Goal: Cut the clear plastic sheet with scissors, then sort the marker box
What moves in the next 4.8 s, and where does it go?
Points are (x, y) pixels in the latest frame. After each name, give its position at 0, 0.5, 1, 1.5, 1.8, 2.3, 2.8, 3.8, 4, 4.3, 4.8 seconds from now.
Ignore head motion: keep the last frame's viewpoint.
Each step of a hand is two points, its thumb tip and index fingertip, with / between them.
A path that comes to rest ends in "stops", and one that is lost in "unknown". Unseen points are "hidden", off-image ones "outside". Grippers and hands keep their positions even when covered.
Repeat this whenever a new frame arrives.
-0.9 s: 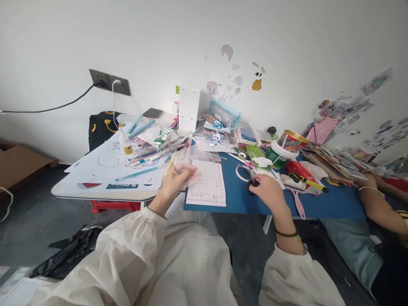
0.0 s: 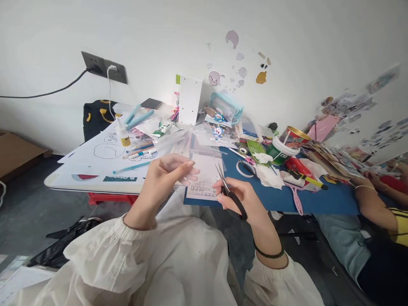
clear plastic sheet: (191, 162) (190, 160) (189, 161) (189, 161) (189, 160) (188, 161) (188, 161) (186, 165) (186, 165) (188, 166) (193, 171)
left hand: (194, 163)/(193, 167) (194, 164)/(192, 168) (194, 164)/(192, 167) (193, 164)/(192, 168) (192, 164)/(191, 168) (194, 166)/(193, 170) (195, 167)/(194, 171) (193, 171)/(191, 174) (194, 171)/(192, 175) (193, 170)/(191, 174) (197, 173)/(196, 175)
right hand: (215, 199)/(215, 191) (215, 200)/(214, 192) (218, 196)/(215, 194) (218, 197)/(216, 198) (218, 198)/(218, 200) (216, 194)/(216, 197) (217, 193)/(216, 195) (211, 194)/(211, 195) (208, 195)/(211, 195) (211, 201)/(211, 192) (222, 203)/(214, 188)

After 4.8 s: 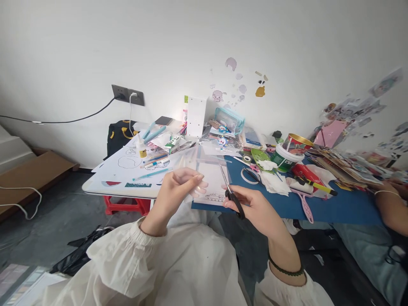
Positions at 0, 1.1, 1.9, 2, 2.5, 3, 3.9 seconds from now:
clear plastic sheet: (199, 175) (201, 180) (203, 183) (203, 183) (181, 164) (190, 171) (203, 186)
black-handled scissors: (231, 195) (233, 199) (235, 201) (235, 201) (243, 199) (235, 190) (235, 191)
left hand: (203, 176)/(202, 179) (203, 182)/(202, 185) (205, 186)/(204, 191) (205, 187)/(203, 192) (194, 169)/(193, 173) (200, 177)/(197, 182) (208, 189)/(206, 195)
right hand: (225, 203)/(218, 190) (221, 207)/(218, 195) (218, 213)/(221, 199) (218, 214)/(222, 200) (234, 203)/(228, 198) (230, 195)/(221, 194) (223, 196)/(218, 192)

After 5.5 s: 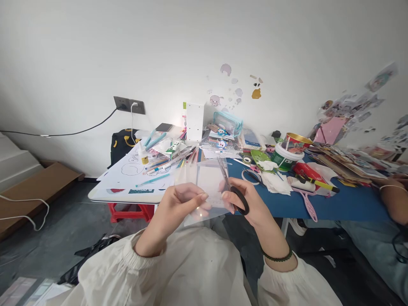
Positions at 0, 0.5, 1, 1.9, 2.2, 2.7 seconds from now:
clear plastic sheet: (203, 192) (206, 185) (209, 176) (178, 176) (175, 175) (179, 176)
black-handled scissors: (233, 191) (231, 186) (229, 172) (238, 180) stops
left hand: (209, 196)/(207, 201) (213, 189)/(209, 195) (215, 179)/(212, 184) (188, 175)/(187, 180) (186, 176)/(185, 183) (182, 175)/(182, 181)
right hand: (220, 193)/(223, 198) (220, 187)/(221, 191) (221, 171)/(222, 177) (219, 191)/(222, 193) (225, 191)/(221, 186) (224, 155)/(226, 155)

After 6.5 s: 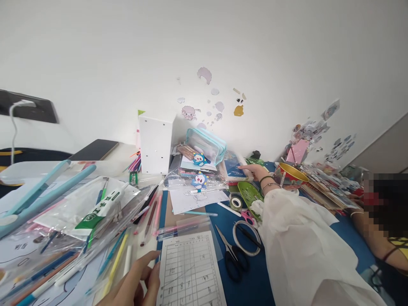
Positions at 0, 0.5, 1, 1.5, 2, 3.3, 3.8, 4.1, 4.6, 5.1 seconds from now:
blue and clear marker box: (236, 167) (236, 163) (270, 144) (287, 167) hidden hidden hidden hidden hidden hidden
white marker with blue band: (198, 192) (198, 192) (198, 192) (198, 192) (198, 192) (198, 192) (198, 192) (198, 192) (198, 188) (211, 185)
right hand: (240, 166)/(246, 161) (240, 162)/(248, 162) (274, 142)/(288, 132) (314, 179)/(324, 156) outside/(228, 279) (276, 226)/(263, 237) outside (271, 249)/(255, 258) (199, 193)/(196, 194) (218, 187)/(216, 184)

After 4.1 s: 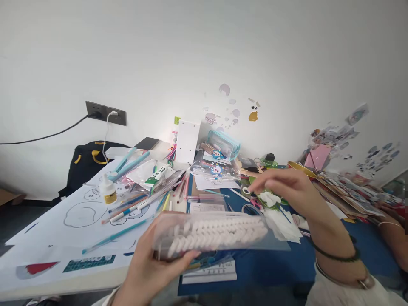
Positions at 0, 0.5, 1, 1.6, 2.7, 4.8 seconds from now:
blue and clear marker box: (212, 238) (206, 240) (212, 235) (214, 237) (210, 238) (204, 242)
white marker with blue band: (215, 179) (214, 176) (225, 170) (259, 156) (220, 162) (217, 259)
left hand: (193, 244)/(189, 218) (188, 252)/(176, 218) (195, 242)/(183, 200) (194, 232)/(182, 194) (196, 239)/(188, 211) (198, 237)/(182, 197)
right hand: (253, 183)/(246, 193) (215, 178)/(213, 180) (230, 171)/(228, 170) (277, 142)/(275, 143) (221, 153)/(221, 154) (238, 258)/(245, 221)

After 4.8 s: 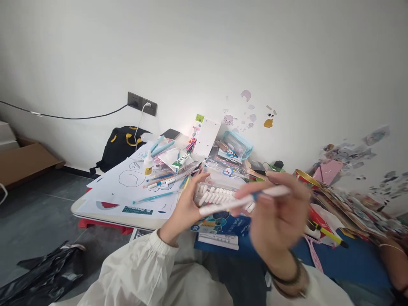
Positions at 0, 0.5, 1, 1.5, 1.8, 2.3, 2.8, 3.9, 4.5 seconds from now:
blue and clear marker box: (223, 208) (217, 207) (219, 207) (230, 208) (230, 210) (231, 209) (228, 208) (220, 209) (229, 210)
white marker with blue band: (244, 201) (216, 186) (206, 191) hidden hidden hidden hidden hidden hidden
white marker with purple band: (248, 189) (248, 189) (248, 189) (248, 189) (248, 189) (248, 183) (331, 241) (211, 175) hidden
left hand: (218, 205)/(209, 175) (220, 206)/(209, 175) (219, 205)/(207, 173) (215, 203)/(218, 192) (214, 206)/(214, 197) (216, 206)/(218, 188) (219, 208)/(213, 171) (219, 210)/(208, 169) (216, 209)/(213, 183)
right hand: (258, 199)/(266, 177) (222, 181)/(224, 162) (221, 188)/(207, 178) (309, 186)/(299, 181) (256, 183)/(254, 187) (251, 190)/(252, 191) (280, 236)/(276, 222) (226, 176)/(214, 157) unknown

